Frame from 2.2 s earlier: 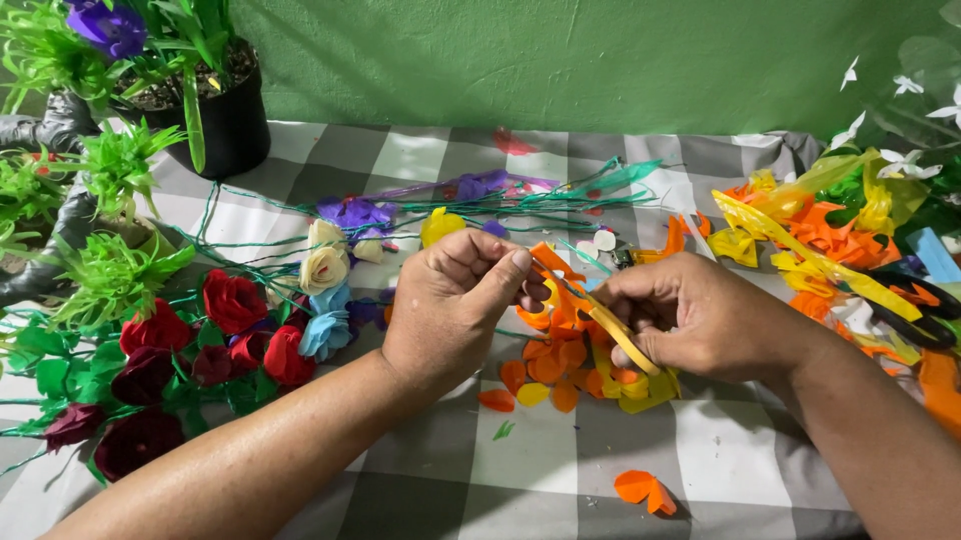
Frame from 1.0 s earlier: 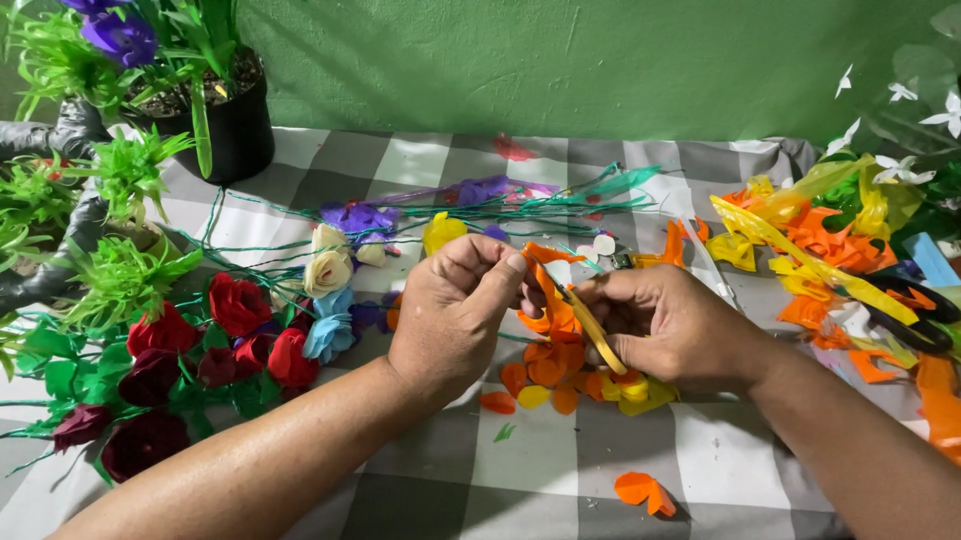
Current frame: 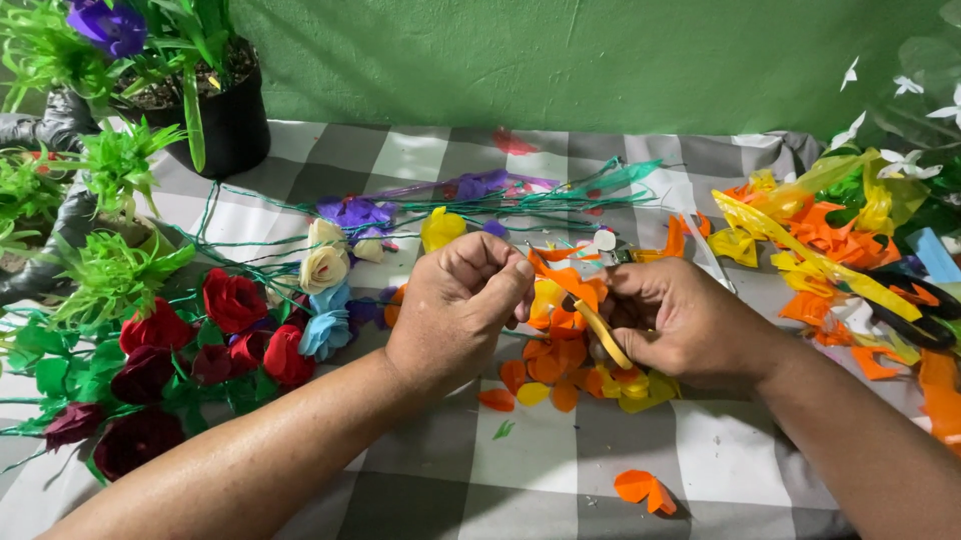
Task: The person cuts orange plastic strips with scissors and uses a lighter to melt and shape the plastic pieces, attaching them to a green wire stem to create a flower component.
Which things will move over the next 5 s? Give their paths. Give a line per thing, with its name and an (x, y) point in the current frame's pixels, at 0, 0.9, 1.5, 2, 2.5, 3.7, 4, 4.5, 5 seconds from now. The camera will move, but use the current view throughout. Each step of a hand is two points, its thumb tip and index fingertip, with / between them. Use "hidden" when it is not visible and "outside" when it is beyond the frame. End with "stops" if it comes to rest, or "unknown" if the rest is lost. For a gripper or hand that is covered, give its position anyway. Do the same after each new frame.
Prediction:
yellow-handled scissors: (589, 318) (689, 249) (705, 240) stops
orange plastic petal strip: (559, 276) (562, 288) (575, 303) (633, 224) (605, 246) (583, 309) (588, 304) (581, 321) (685, 266)
green wire stem: hidden hidden hidden hidden (529, 255) (515, 299) (540, 324) (550, 320) (537, 328)
left hand: (526, 264)/(531, 276) (552, 293)/(541, 314) (557, 307)/(568, 267) (529, 354)/(521, 338) (520, 263)/(514, 265) (535, 298)/(531, 303) (533, 336)/(545, 335) (557, 317)/(566, 317) (555, 328)/(543, 326)
right hand: (598, 342)/(580, 335) (690, 213)/(690, 195) (587, 299)/(589, 308) (661, 224)/(668, 246) (644, 239)/(647, 261) (599, 323)/(593, 338) (583, 327)/(556, 278) (582, 332)/(599, 345) (715, 247)/(722, 249)

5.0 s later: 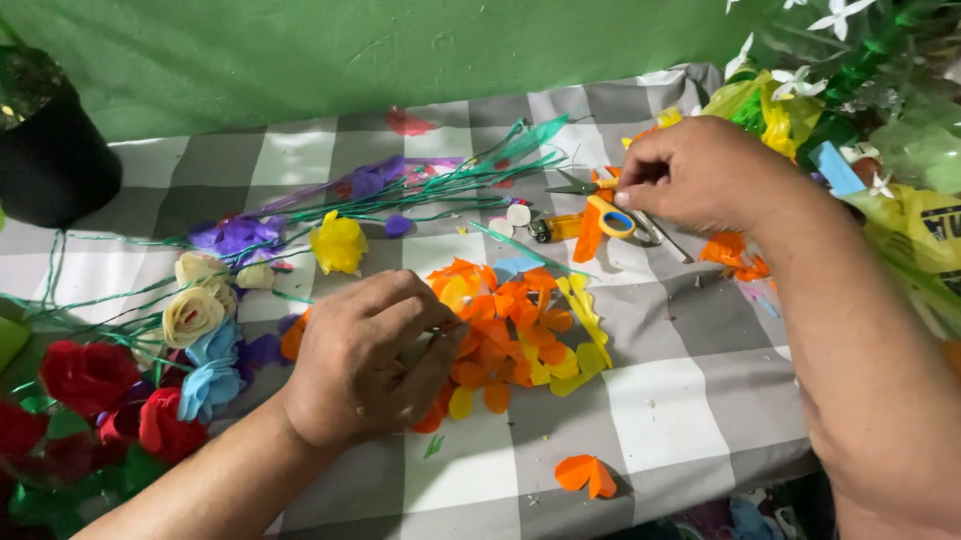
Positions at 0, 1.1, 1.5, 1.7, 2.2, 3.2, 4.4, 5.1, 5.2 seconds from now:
orange plastic petal strip: (590, 228) (553, 225) (553, 225) (553, 225) (561, 234) hidden hidden hidden hidden
green wire stem: (435, 332) (439, 356) (432, 360) (429, 361) (420, 366) (428, 363) (401, 346) (411, 353) (410, 353)
translucent glue stick: (664, 239) (718, 144) (453, 246) (474, 254) (489, 254) (497, 261) (455, 246) (466, 257) (465, 258)
left hand: (454, 327)/(442, 328) (455, 331)/(453, 326) (463, 348)/(487, 335) (447, 349)/(488, 325) (455, 327)/(456, 320) (457, 322)/(460, 322) (433, 297)/(431, 304) (440, 307)/(440, 307) (443, 307)/(440, 312)
right hand: (622, 201)/(630, 200) (731, 146)/(751, 166) (480, 292)/(493, 307) (474, 303)/(489, 316) (585, 226)/(585, 226) (605, 200)/(619, 194) (591, 164)/(551, 228) (563, 204)/(559, 262) (561, 205)/(554, 263)

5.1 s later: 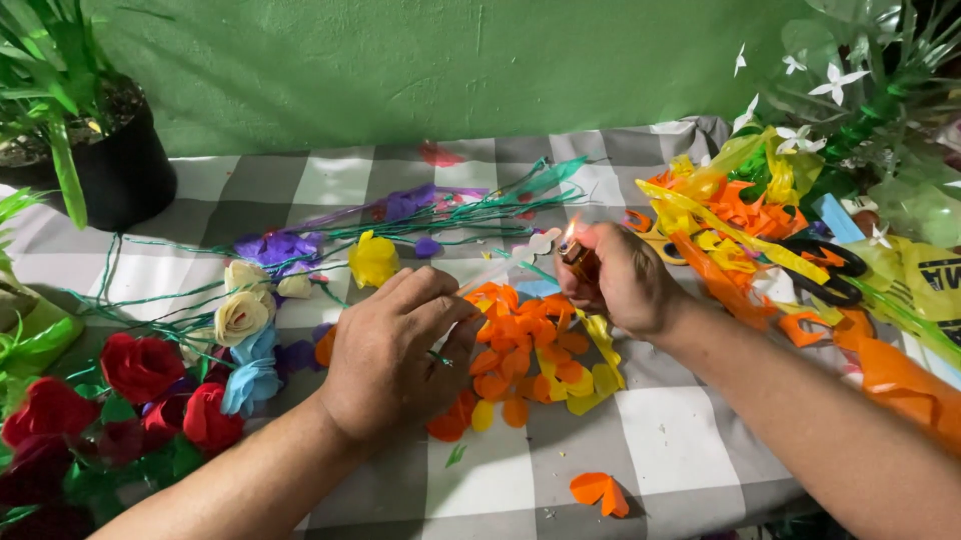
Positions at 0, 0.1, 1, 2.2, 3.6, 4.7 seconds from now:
green wire stem: (438, 357) (439, 357) (439, 359) (441, 358) (452, 367) (486, 302)
translucent glue stick: (503, 267) (503, 267) (509, 266) (510, 266) (534, 259) (551, 270)
orange lighter: (580, 261) (578, 262) (576, 259) (577, 259) hidden (538, 242)
left hand: (468, 316)/(468, 317) (471, 316)/(468, 321) (472, 319)/(470, 318) (473, 320)/(472, 321) (477, 332)/(475, 327) (468, 317)/(447, 327)
right hand: (582, 231)/(576, 285) (580, 232)/(571, 285) (580, 226)/(568, 286) (581, 226)/(568, 284) (544, 273)/(537, 272) (512, 301)/(515, 315)

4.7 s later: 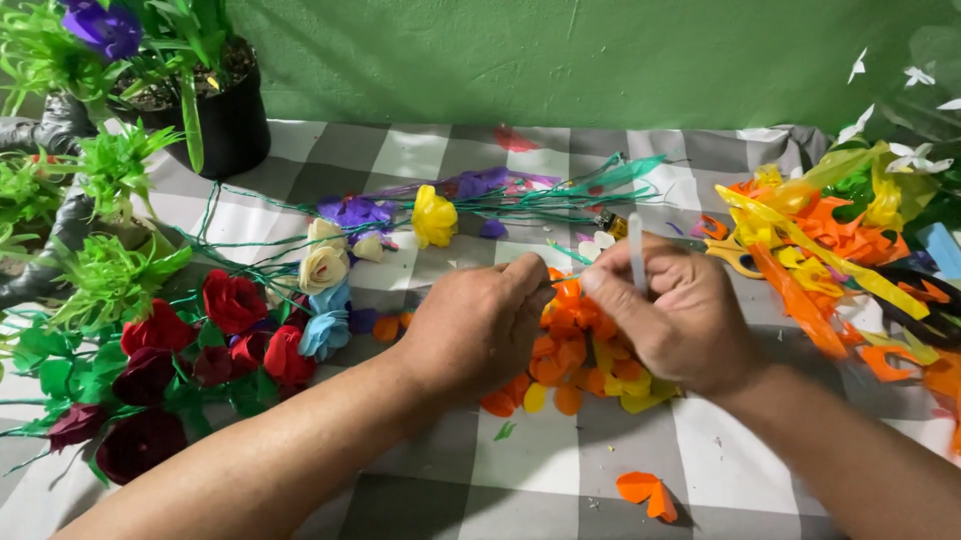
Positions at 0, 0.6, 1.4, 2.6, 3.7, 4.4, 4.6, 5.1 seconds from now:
green wire stem: (562, 280) (551, 245) (560, 250) (573, 285) (574, 298) (568, 298) (558, 269) (550, 265)
translucent glue stick: (637, 255) (623, 251) (607, 247) (630, 257) (649, 261) (643, 264) (689, 218) (676, 229)
left hand: (542, 293)/(520, 300) (533, 272)/(517, 282) (527, 271)/(537, 290) (535, 306)/(507, 326) (519, 327)/(511, 327) (514, 330)/(512, 326) (508, 292)/(510, 296) (533, 284)/(499, 312)
right hand: (592, 281)/(592, 295) (622, 267)/(625, 280) (629, 253)/(612, 278) (658, 238)/(633, 247) (689, 260)/(634, 260) (672, 259)/(633, 269) (694, 220)/(691, 211) (661, 242)/(679, 230)

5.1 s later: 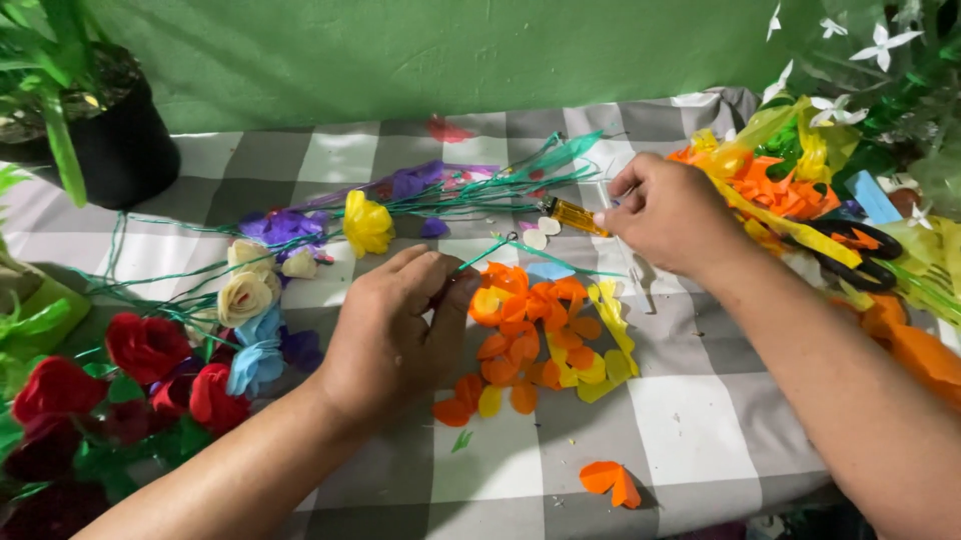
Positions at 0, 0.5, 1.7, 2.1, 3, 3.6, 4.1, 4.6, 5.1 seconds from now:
orange plastic petal strip: hidden hidden (553, 256) (552, 259) (481, 181) (616, 160) (596, 240) (523, 212) (509, 271)
green wire stem: (480, 256) (505, 271) (513, 269) (513, 269) (505, 253) (572, 270) (539, 260) (524, 285) (519, 291)
translucent glue stick: (613, 202) hidden (588, 207) stops
left hand: (466, 279)/(435, 311) (493, 293)/(470, 318) (484, 281)/(495, 297) (480, 279)/(492, 298) (494, 285)/(489, 283) (524, 310)/(492, 290) (490, 286)/(490, 260) (506, 306)/(492, 261) (495, 301)/(470, 265)
right hand: (598, 217)/(616, 204) (535, 280)/(516, 240) (544, 275)/(529, 252) (548, 282)/(530, 257) (521, 314)/(525, 287) (600, 244)/(593, 224) (553, 279)/(578, 291) (535, 305)/(548, 311) (531, 310)/(544, 311)

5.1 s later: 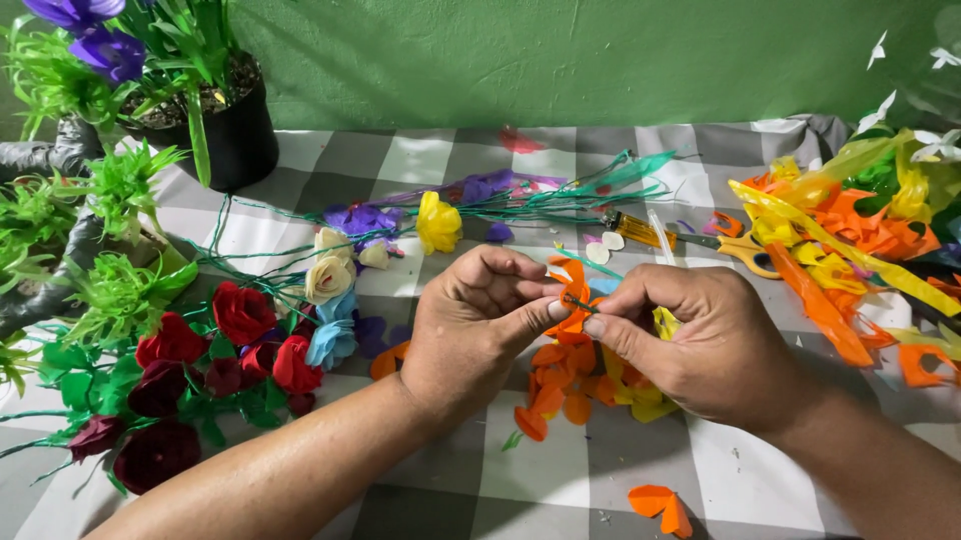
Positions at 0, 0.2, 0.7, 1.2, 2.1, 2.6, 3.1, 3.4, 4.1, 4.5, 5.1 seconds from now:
orange plastic petal strip: (574, 285) (579, 282) (587, 285) (580, 298) (586, 304) (597, 309) (600, 311) (605, 310) (605, 303) (602, 311) (603, 300)
green wire stem: (583, 306) (582, 307) (584, 315) (550, 423) (548, 417) (553, 421) (550, 422) (550, 421) (561, 430) (548, 435) (542, 430)
left hand: (558, 313)/(536, 276) (559, 316)/(533, 278) (566, 317)/(538, 281) (568, 325)/(532, 273) (576, 328)/(516, 307) (596, 336)/(517, 328) (589, 339)/(517, 322) (596, 341)/(515, 332) (593, 340)/(596, 355) (583, 333)/(590, 357) (581, 326)/(583, 347)
right hand: (592, 326)/(605, 328) (592, 325)/(610, 335) (585, 336)/(611, 346) (650, 315)/(603, 266) (606, 318)/(597, 325) (607, 327)/(603, 334) (608, 317)/(594, 328) (613, 322)/(593, 333) (601, 313)/(595, 335) (602, 325)/(589, 325) (614, 308)/(600, 318)

